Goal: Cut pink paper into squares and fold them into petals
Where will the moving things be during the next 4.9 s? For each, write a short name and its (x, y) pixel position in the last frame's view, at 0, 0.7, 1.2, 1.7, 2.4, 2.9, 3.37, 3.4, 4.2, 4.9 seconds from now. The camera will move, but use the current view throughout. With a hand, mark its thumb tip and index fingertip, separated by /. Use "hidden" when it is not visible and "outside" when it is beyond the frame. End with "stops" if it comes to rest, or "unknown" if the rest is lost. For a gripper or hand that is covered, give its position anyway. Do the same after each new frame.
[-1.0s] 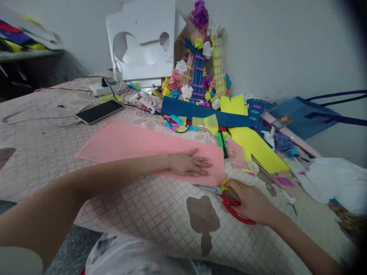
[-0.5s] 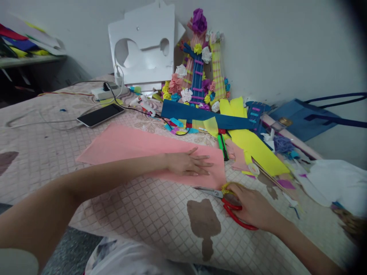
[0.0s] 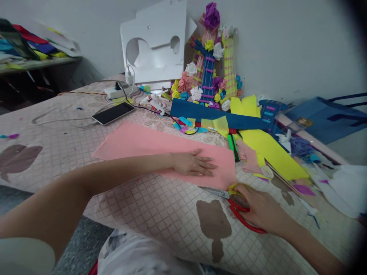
red and yellow scissors: (232, 200) (232, 200) (228, 198) (226, 196) (224, 197) (221, 195) (217, 193) (217, 193) (212, 191) (209, 191)
right hand: (236, 203)/(231, 193) (234, 203)/(231, 193) (233, 202)/(229, 193) (231, 201)/(227, 191) (225, 203)/(224, 191) (222, 204)/(222, 191) (218, 203)/(218, 189) (217, 204)/(217, 189) (214, 200)/(213, 187) (210, 202)/(210, 186)

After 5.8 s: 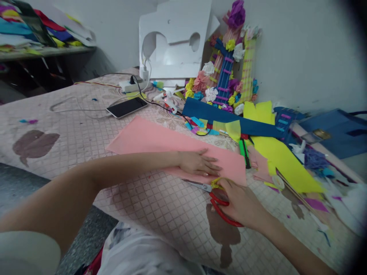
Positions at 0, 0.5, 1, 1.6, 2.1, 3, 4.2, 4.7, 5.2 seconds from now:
red and yellow scissors: (214, 193) (214, 193) (210, 191) (209, 191) (206, 191) (201, 189) (193, 185) (190, 185) (184, 182)
left hand: (208, 177)/(221, 179) (206, 174)/(220, 175) (189, 170)/(204, 171) (189, 170)/(203, 170) (188, 170)/(203, 171) (180, 164)/(194, 164) stops
right hand: (214, 204)/(216, 189) (214, 204)/(217, 190) (210, 201)/(214, 191) (211, 200)/(212, 189) (209, 197)/(210, 189) (206, 194)/(207, 188) (195, 190)/(199, 185) (193, 190)/(197, 185) (186, 187)/(188, 179)

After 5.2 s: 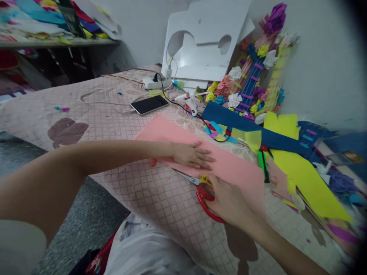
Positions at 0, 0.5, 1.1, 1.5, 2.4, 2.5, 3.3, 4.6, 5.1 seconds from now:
red and yellow scissors: (201, 188) (210, 200) (221, 210) (228, 216) (223, 209) (223, 209) (226, 214) (210, 193) (207, 192)
wide pink paper sheet: (200, 157) (200, 157) (196, 160) (205, 165) (210, 164) stops
left hand: (198, 168)/(212, 173) (201, 157)/(214, 155) (226, 154)/(224, 150) (233, 156)/(230, 155) (191, 160)/(193, 160) (193, 163)/(196, 162) (206, 181)/(205, 181) (184, 165)/(198, 166) (183, 165)/(196, 167)
right hand: (204, 193)/(206, 185) (215, 206)/(215, 199) (228, 218)/(225, 208) (236, 223)/(235, 214) (229, 213)/(227, 204) (228, 214)/(227, 205) (231, 218)/(231, 212) (213, 196)/(215, 190) (210, 195)/(211, 189)

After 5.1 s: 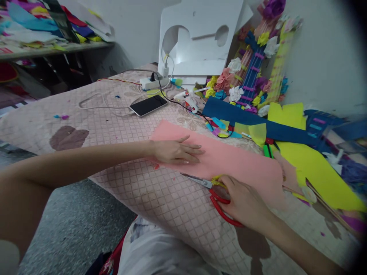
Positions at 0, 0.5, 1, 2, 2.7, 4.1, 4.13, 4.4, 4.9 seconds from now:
red and yellow scissors: (213, 190) (213, 191) (214, 192) (209, 188) (205, 187) (191, 180) (191, 180) (193, 181) (186, 178)
left hand: (188, 165)/(201, 166) (186, 167)/(201, 170) (186, 165)/(201, 167) (177, 161)/(194, 163) (175, 161)/(191, 162) (164, 154)/(180, 154) (164, 154)/(180, 154) (164, 154)/(180, 153) (161, 152)/(177, 151)
right hand: (217, 194)/(218, 187) (215, 195)/(216, 186) (216, 195)/(220, 189) (213, 193)/(216, 187) (209, 192)/(211, 185) (194, 184)/(198, 178) (194, 184)/(198, 178) (197, 185)/(200, 179) (189, 183)/(193, 175)

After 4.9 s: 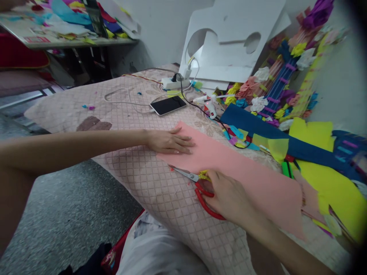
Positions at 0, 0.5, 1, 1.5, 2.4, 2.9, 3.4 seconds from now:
red and yellow scissors: (200, 184) (199, 182) (195, 180) (189, 177) (184, 174) (230, 219) (244, 230)
left hand: (179, 154)/(194, 155) (178, 150)/(192, 151) (177, 150)/(191, 151) (176, 148)/(189, 148) (176, 148)/(190, 148) (186, 144)/(197, 142) (207, 151)/(208, 147)
right hand: (203, 190)/(208, 183) (203, 188)/(207, 182) (201, 186)/(203, 180) (192, 184)/(199, 176) (188, 181)/(192, 174) (239, 228)/(233, 213) (280, 187)/(276, 181)

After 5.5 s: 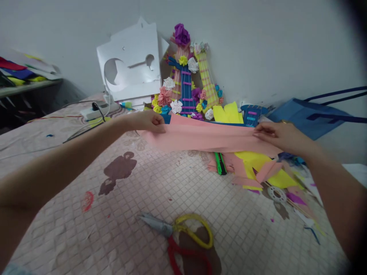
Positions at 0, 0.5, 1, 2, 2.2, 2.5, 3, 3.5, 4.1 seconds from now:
red and yellow scissors: (178, 236) (178, 236) (178, 239) (249, 197) (235, 216) (223, 217) stops
narrow pink paper strip: (192, 145) (154, 159) (152, 163) (146, 162) stops
small pink paper scrap: (268, 170) (268, 170) (268, 170) (268, 170) (268, 170) (268, 170) (281, 167) hidden hidden
left hand: (164, 133)/(160, 132) (108, 134)/(110, 133) (126, 168)/(138, 159) (137, 173)/(146, 168) (153, 183)/(163, 181) (169, 193)/(179, 192) (185, 200)/(195, 199) (240, 204)/(246, 200) (245, 189)/(247, 187)
right hand: (255, 134)/(255, 135) (192, 163)/(194, 164) (192, 264)/(185, 235) (254, 209)/(260, 205) (243, 231)/(244, 224) (259, 193)/(259, 191) (275, 170)/(273, 172) (250, 185)/(244, 179) (253, 185)/(245, 178)

